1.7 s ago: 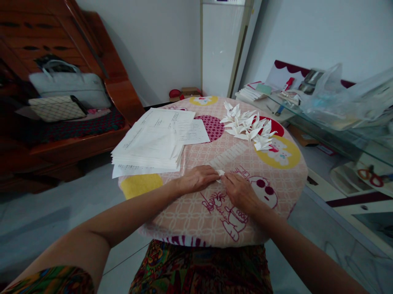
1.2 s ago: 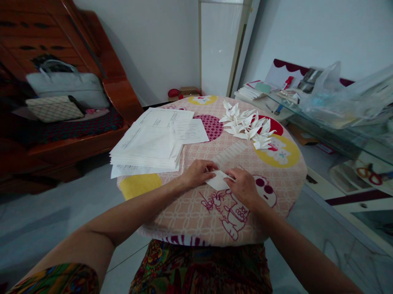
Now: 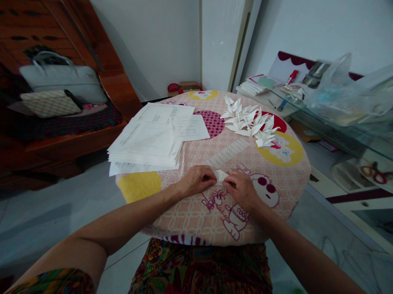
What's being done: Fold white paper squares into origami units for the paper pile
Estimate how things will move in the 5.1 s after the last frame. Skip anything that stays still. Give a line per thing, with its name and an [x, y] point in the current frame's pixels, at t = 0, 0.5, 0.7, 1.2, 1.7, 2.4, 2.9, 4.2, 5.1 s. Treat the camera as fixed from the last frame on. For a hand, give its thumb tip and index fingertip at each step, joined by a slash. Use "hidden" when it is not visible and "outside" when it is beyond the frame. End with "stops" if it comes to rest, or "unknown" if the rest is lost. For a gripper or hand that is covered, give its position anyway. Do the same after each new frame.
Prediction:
white folded origami paper: [220, 177] [220, 177] [220, 177] [220, 177] [222, 176] [220, 176] [215, 177] [220, 175] [221, 186]
left hand: [215, 181]/[215, 184] [215, 180]/[212, 181] [215, 180]/[212, 181] [214, 180]/[215, 179] [213, 184]/[221, 186] [213, 187]/[219, 189] [195, 182]/[200, 184] [221, 173]/[220, 159] [219, 182]/[221, 186]
right hand: [226, 181]/[225, 188] [226, 180]/[227, 186] [226, 180]/[227, 186] [226, 181]/[226, 186] [227, 187]/[224, 188] [227, 189]/[220, 187] [230, 189]/[221, 188] [224, 178]/[227, 164] [227, 190]/[225, 192]

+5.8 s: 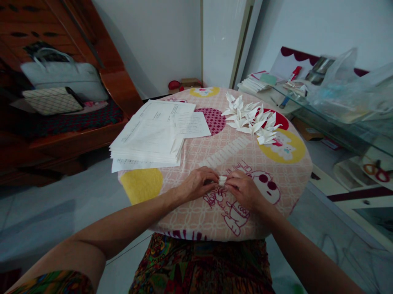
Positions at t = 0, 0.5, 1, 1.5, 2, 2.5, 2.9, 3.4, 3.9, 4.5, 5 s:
white folded origami paper: [222, 180] [222, 180] [222, 180] [222, 180] [222, 180] [223, 179] [225, 181] [221, 179] [214, 181] [226, 171] [219, 155]
left hand: [218, 185]/[219, 186] [217, 183]/[217, 187] [217, 184]/[216, 186] [216, 182]/[214, 186] [216, 182]/[214, 186] [218, 186]/[220, 189] [216, 186]/[219, 189] [217, 187]/[220, 189] [199, 177]/[203, 182] [220, 174]/[217, 171] [211, 153]/[214, 149]
right hand: [227, 184]/[225, 191] [227, 182]/[229, 188] [224, 186]/[221, 187] [228, 182]/[227, 188] [227, 182]/[228, 188] [227, 181]/[227, 185] [235, 183]/[233, 184] [225, 182]/[221, 184] [225, 183]/[223, 182] [232, 172]/[236, 163] [217, 152]/[223, 157]

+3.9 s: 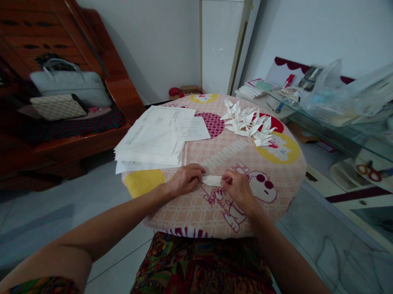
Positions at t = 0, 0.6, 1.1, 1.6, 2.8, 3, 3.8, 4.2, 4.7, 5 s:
white folded origami paper: [214, 180] [225, 171] [218, 156] [217, 144] [218, 148] [217, 148] [217, 150] stops
left hand: [199, 177]/[204, 182] [220, 174]/[217, 172] [211, 154]/[214, 150] [219, 142]/[217, 142] [220, 150]/[221, 142] [219, 150]/[221, 142] [219, 148]/[220, 144] [218, 150]/[219, 144] [219, 149]/[219, 144] [215, 149]/[217, 143]
right hand: [224, 182]/[222, 182] [231, 172]/[235, 163] [217, 153]/[222, 158] [220, 144]/[219, 148] [220, 145]/[221, 153] stops

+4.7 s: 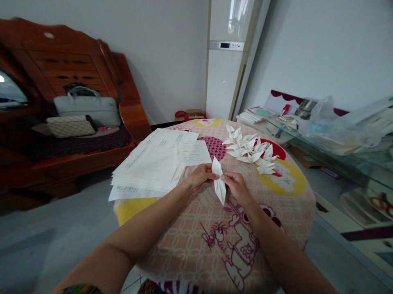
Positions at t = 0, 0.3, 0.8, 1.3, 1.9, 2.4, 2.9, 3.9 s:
left hand: [222, 179]/[221, 172] [217, 178]/[219, 171] [215, 177]/[219, 170] [217, 177]/[220, 169] [220, 175]/[221, 168] [217, 176]/[218, 170] [218, 176]/[215, 164] [220, 176]/[219, 160]
right hand: [221, 177]/[221, 184] [222, 175]/[223, 184] [221, 179]/[219, 182] [221, 184]/[219, 182] [221, 180]/[219, 176] [222, 179]/[215, 176] [220, 178]/[218, 179] [227, 173]/[225, 166]

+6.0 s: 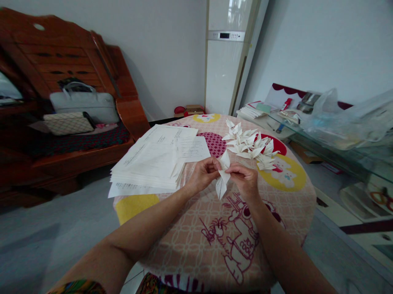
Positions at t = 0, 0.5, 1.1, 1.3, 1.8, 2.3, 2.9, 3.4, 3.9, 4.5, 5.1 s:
left hand: [227, 175]/[219, 171] [226, 172]/[219, 168] [225, 172]/[217, 166] [223, 170]/[216, 164] [223, 172]/[215, 166] [223, 173]/[216, 167] [222, 177]/[220, 179] [221, 177]/[224, 171] [221, 169]/[224, 165] [224, 170]/[222, 163] [224, 170]/[223, 165]

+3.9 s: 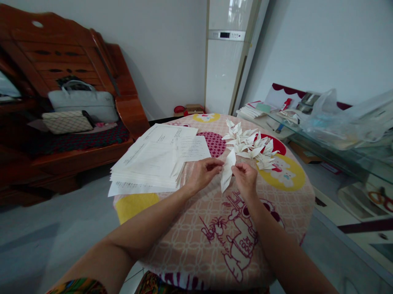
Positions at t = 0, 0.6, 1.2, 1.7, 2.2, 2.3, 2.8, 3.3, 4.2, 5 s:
white folded origami paper: [228, 171] [222, 171] [223, 172] [222, 175] [222, 176] stops
right hand: [232, 167]/[232, 169] [228, 171]/[221, 169] [226, 168]/[226, 168] [225, 172]/[225, 171] [225, 172]/[225, 171] [225, 173]/[226, 171] [227, 171]/[227, 169] [228, 171]/[229, 172] [228, 172]/[226, 175] [226, 169]/[225, 170]

